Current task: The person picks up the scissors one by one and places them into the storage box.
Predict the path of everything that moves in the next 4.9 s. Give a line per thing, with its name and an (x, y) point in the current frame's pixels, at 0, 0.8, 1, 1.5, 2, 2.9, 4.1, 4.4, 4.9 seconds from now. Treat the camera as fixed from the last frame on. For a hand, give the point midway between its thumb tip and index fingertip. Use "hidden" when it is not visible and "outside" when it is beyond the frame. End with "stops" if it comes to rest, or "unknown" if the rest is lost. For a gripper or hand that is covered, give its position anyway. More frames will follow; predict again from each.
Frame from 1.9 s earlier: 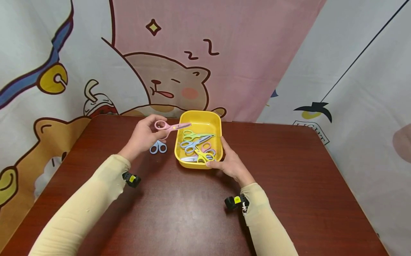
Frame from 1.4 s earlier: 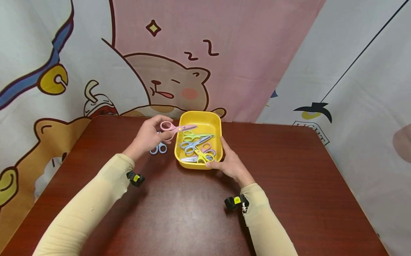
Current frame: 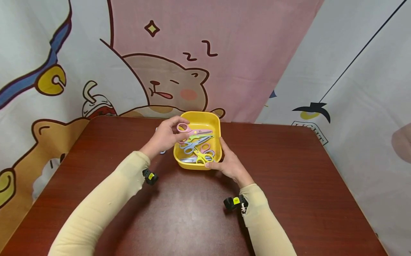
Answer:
pink scissors: (193, 133) (196, 135) (196, 138) (197, 147) (198, 151) stops
left hand: (193, 130) (197, 134) (196, 135) (198, 144) (198, 149) (197, 148) (180, 135) (174, 133) (168, 133)

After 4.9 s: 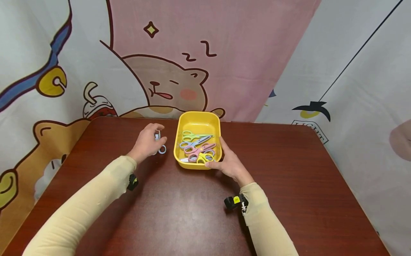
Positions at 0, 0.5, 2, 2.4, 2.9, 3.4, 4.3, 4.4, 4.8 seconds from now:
left hand: (168, 133) (163, 134) (162, 146) (162, 146) (162, 146) (161, 144) (156, 137) stops

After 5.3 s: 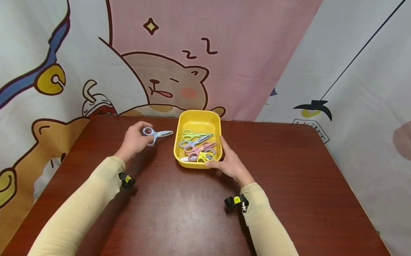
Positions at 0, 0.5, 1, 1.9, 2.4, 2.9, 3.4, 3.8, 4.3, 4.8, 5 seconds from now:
light blue scissors: (157, 134) (158, 131) (160, 130) (163, 126) (170, 126) (178, 126) (184, 127) (188, 127) (192, 125) (196, 125) (198, 126)
left hand: (156, 133) (156, 130) (159, 128) (161, 125) (168, 124) (176, 124) (182, 124) (187, 123) (191, 122) (196, 121) (198, 121)

